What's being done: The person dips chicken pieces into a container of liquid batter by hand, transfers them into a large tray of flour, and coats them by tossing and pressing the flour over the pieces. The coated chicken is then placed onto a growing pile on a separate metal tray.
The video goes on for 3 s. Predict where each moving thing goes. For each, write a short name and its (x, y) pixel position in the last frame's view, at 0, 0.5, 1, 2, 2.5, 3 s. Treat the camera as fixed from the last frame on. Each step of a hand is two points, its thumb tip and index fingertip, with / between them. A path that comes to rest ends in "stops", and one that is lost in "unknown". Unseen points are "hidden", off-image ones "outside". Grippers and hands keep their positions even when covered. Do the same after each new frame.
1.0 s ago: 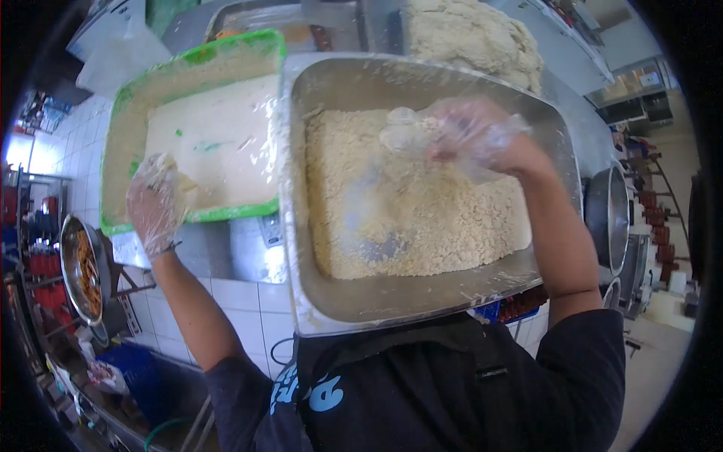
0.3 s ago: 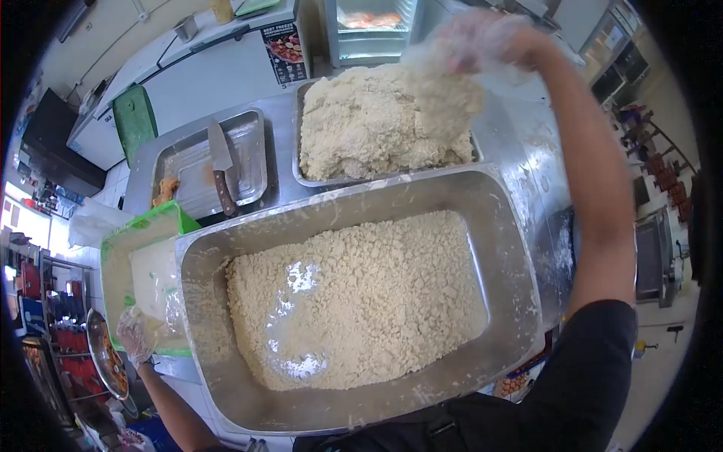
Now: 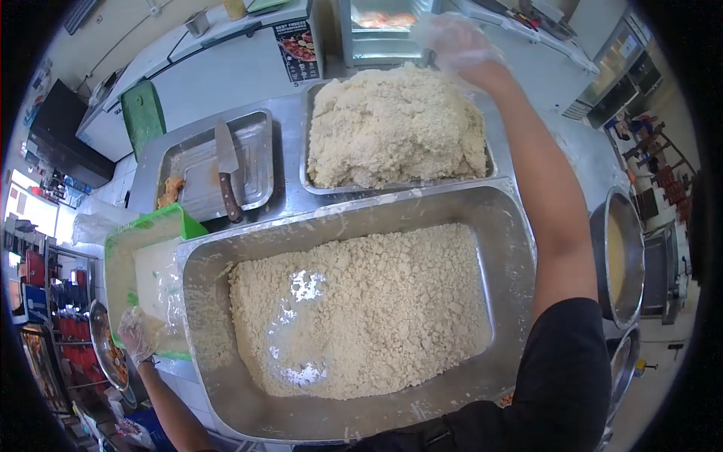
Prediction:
left hand: (144, 320)/(138, 311) (129, 329)/(127, 308) (124, 336)/(120, 317) (136, 408)/(126, 389) (263, 386)/(262, 382) outside/(116, 433)
right hand: (428, 50)/(429, 38) (255, 164)/(231, 61) (126, 297)/(118, 288) (128, 351)/(131, 317) outside/(382, 416) outside

